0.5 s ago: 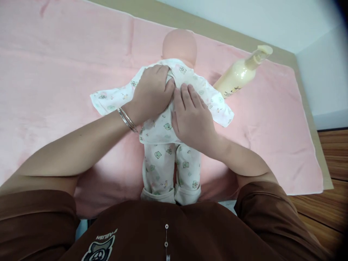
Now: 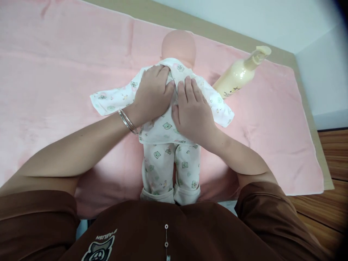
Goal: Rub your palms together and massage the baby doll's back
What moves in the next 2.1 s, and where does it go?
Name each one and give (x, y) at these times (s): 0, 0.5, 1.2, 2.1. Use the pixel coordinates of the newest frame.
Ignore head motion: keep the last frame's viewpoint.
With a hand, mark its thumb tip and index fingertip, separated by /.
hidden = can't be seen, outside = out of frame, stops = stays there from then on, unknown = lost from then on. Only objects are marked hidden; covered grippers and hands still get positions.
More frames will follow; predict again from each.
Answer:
left hand: (171, 83)/(174, 79) (175, 86)/(177, 80) (178, 80)/(172, 72) (173, 79)/(172, 75)
right hand: (175, 103)/(181, 81) (180, 93)/(189, 73) (181, 81)/(187, 81) (181, 97)/(186, 74)

